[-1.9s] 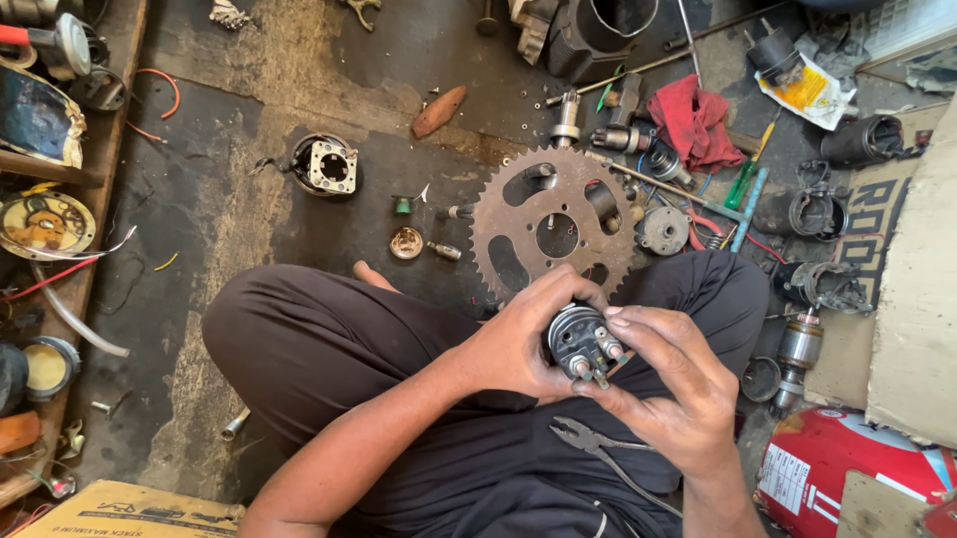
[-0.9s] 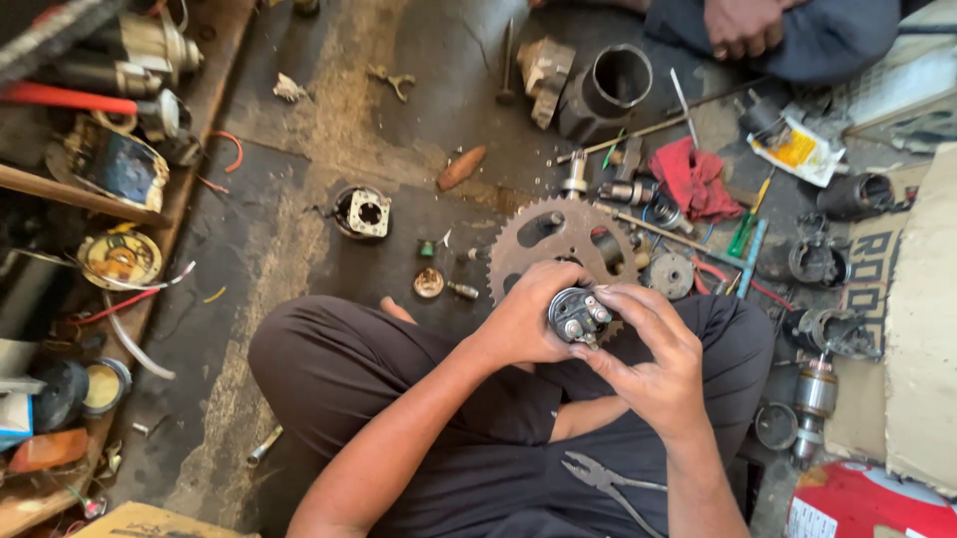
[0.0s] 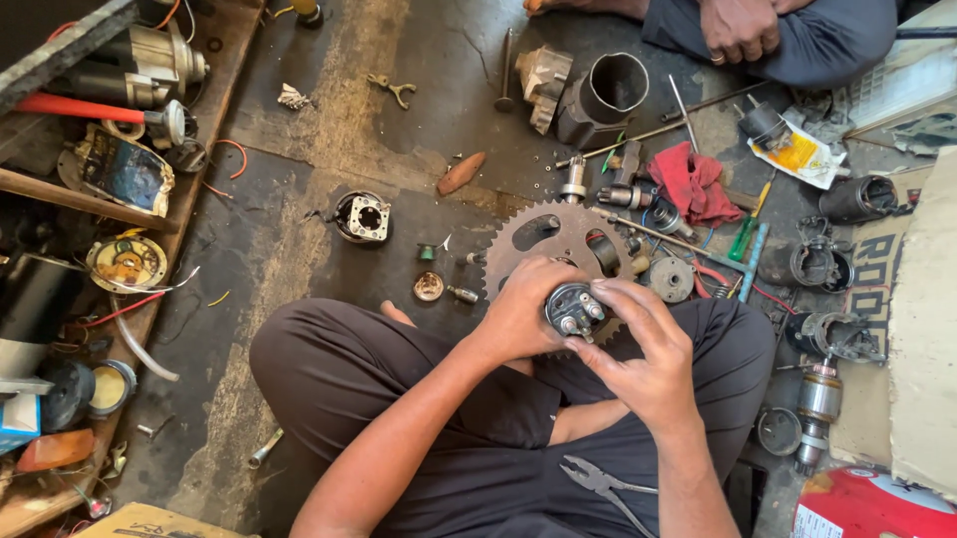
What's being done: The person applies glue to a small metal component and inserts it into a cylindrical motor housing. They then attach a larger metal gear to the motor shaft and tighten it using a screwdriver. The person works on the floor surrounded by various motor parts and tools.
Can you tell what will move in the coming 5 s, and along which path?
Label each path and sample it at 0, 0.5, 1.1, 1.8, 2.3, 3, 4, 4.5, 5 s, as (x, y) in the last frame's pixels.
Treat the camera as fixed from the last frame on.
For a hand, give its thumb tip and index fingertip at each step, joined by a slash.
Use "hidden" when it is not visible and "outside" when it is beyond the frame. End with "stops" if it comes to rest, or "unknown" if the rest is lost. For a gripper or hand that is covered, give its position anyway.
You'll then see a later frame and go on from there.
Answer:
black cylindrical starter solenoid: (573, 311) (576, 315) (577, 319) (577, 320) (576, 324) (575, 323) (733, 201) (852, 162) (834, 160)
left hand: (585, 343)/(585, 283) (592, 353)/(588, 287) (595, 357)/(592, 290) (593, 357)/(591, 291) (592, 352)/(591, 295) (583, 341)/(590, 293) (737, 267)/(730, 124) (903, 254)/(832, 77) (897, 269)/(828, 75)
right hand: (570, 340)/(599, 287) (575, 346)/(604, 293) (575, 350)/(605, 295) (576, 353)/(599, 296) (576, 354)/(599, 302) (574, 354)/(595, 299) (768, 211)/(792, 147) outside/(920, 61) outside/(913, 49)

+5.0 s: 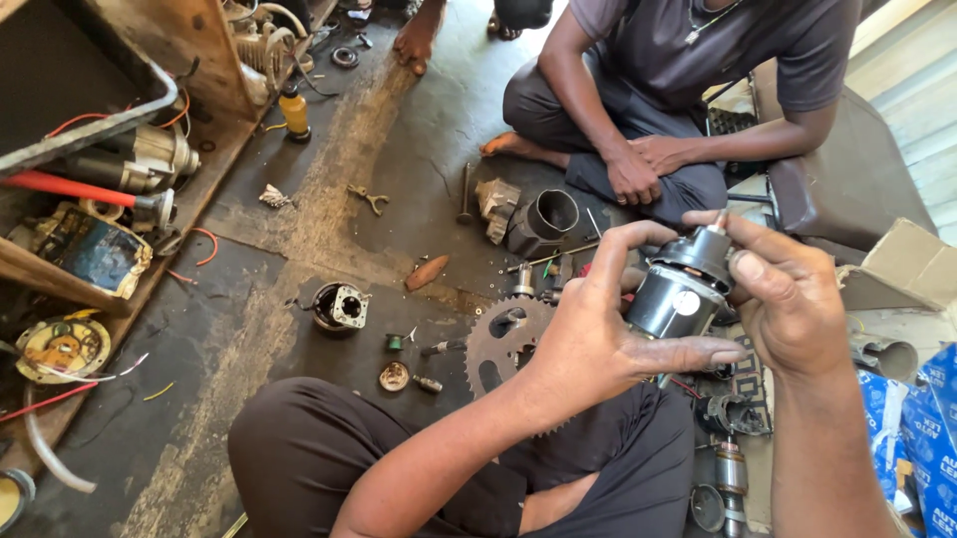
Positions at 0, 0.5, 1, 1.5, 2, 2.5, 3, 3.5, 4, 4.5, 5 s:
black cylindrical starter solenoid: (680, 287) (681, 297) (673, 293) (637, 317) (522, 410) (508, 435) (503, 449) (491, 460) (489, 419) stops
left hand: (725, 359)/(667, 234) (717, 358)/(672, 245) (713, 351)/(663, 246) (657, 373)/(651, 264) (543, 435)/(539, 373) (519, 460)/(526, 393) (488, 484)/(508, 414) (476, 502)/(498, 420) (481, 456)/(503, 386) stops
right hand: (750, 262)/(713, 220) (747, 283)/(725, 228) (743, 272)/(708, 231) (654, 347)/(673, 280) (524, 447)/(524, 393) (511, 468)/(512, 421) (500, 481)/(553, 414) (492, 497)/(520, 437) (496, 450)/(515, 399) stops

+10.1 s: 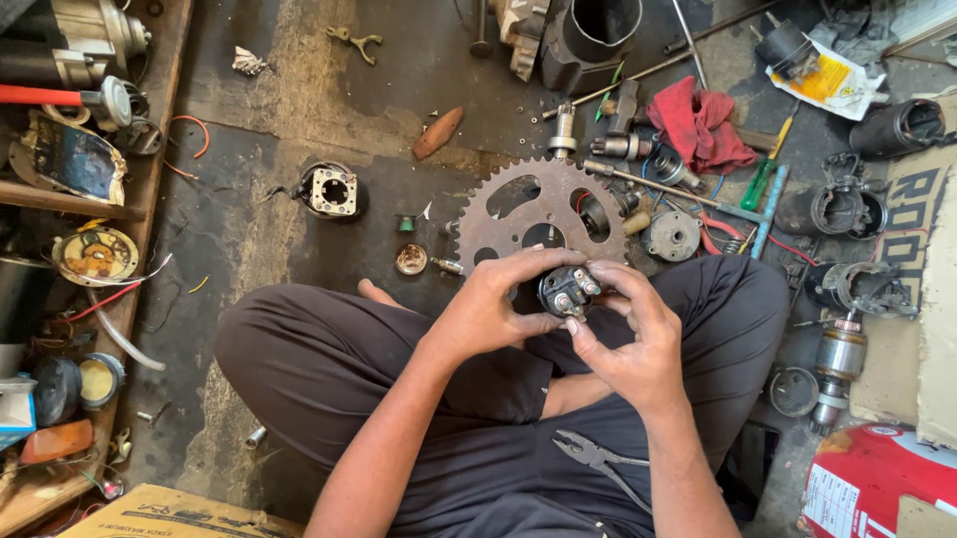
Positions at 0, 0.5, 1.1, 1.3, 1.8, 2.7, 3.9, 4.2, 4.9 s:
black cylindrical starter solenoid: (565, 291) (568, 288) (576, 289) (573, 283) (573, 271) (616, 324) (635, 317) (636, 319) (624, 311)
left hand: (557, 326)/(577, 253) (562, 325)/(578, 251) (565, 318)/(581, 254) (564, 307)/(578, 245) (562, 297)/(574, 233) (618, 353)/(623, 292) (631, 348)/(636, 288) (631, 351)/(639, 289) (625, 343)/(633, 281)
right hand: (573, 326)/(599, 269) (575, 318)/(598, 271) (563, 313)/(605, 273) (560, 301)/(604, 262) (563, 294)/(604, 252) (456, 160)/(452, 143) (469, 177)/(470, 160) (472, 181)/(475, 160) (544, 58)/(549, 48)

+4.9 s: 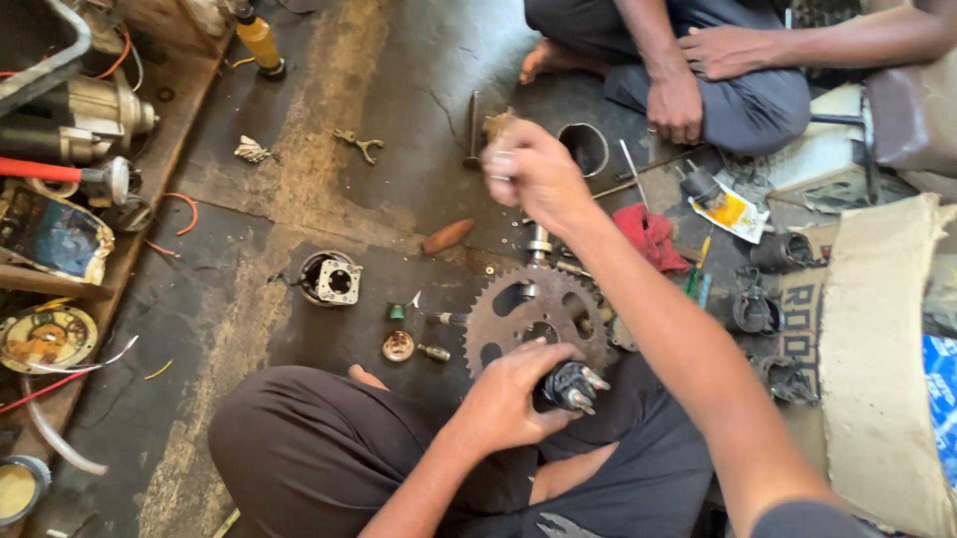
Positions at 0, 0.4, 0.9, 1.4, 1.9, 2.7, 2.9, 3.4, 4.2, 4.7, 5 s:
black cylindrical starter solenoid: (570, 386) (530, 362) (498, 354) (513, 370) (516, 371) (523, 366) (533, 364) (545, 355) stops
small metal screw: hidden (617, 349) (541, 372) (528, 381) (532, 377) hidden hidden hidden hidden hidden hidden
left hand: (571, 416)/(577, 358) (529, 390)/(536, 330) (494, 386)/(509, 323) (511, 401)/(525, 336) (512, 403)/(527, 338) (523, 398)/(531, 336) (533, 396)/(539, 335) (548, 389)/(554, 325) (548, 384)/(548, 334) stops
right hand: (501, 162)/(506, 155) (627, 346)/(621, 348) (553, 377)/(539, 378) (537, 382)/(529, 388) (539, 383)/(544, 378) (612, 386)/(612, 377) (656, 343)/(635, 322) (564, 331)/(551, 318) (549, 345)/(537, 337) (548, 343)/(533, 335) (558, 337)/(546, 329)

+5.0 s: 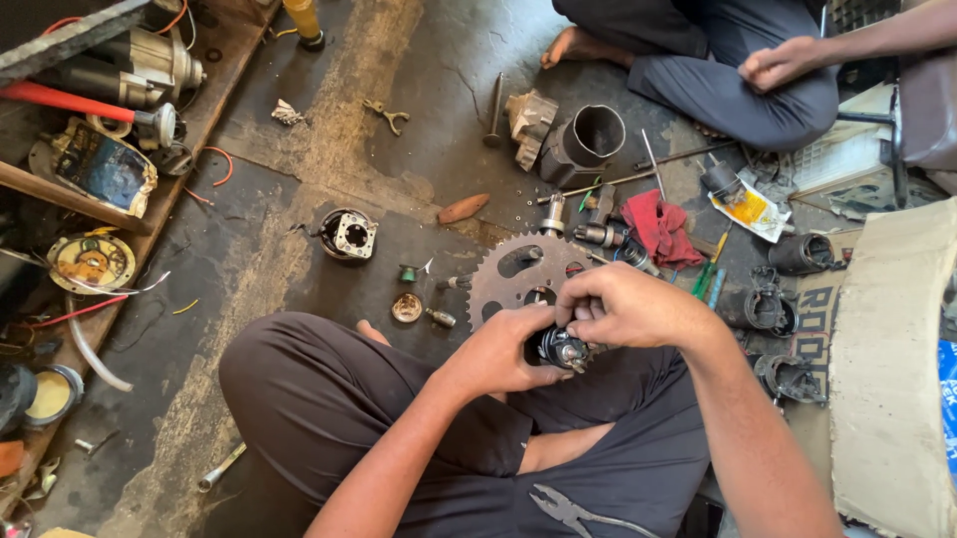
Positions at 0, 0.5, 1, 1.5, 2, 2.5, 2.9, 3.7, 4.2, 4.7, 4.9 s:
black cylindrical starter solenoid: (562, 348) (566, 347) (554, 357) (532, 359) (532, 346) (539, 333) (551, 339) stops
green-handled screwdriver with yellow shaft: (710, 263) (710, 263) (710, 263) (712, 268) (750, 302) (842, 392) (695, 366) (683, 368) (683, 373) (676, 368) (666, 345)
left hand: (563, 376)/(568, 326) (564, 379)/(574, 316) (548, 388)/(563, 330) (523, 388)/(545, 330) (525, 378)/(544, 320) (535, 366)/(549, 310) (546, 369)/(559, 310) stops
right hand: (578, 331)/(567, 323) (596, 285)/(590, 277) (591, 242)/(595, 233) (663, 282)/(694, 291) (737, 351)/(727, 340) (943, 472)/(828, 404) (813, 426)/(686, 382) (793, 428)/(672, 386) (802, 431)/(680, 402) (785, 422)/(663, 382) (717, 392)/(670, 323)

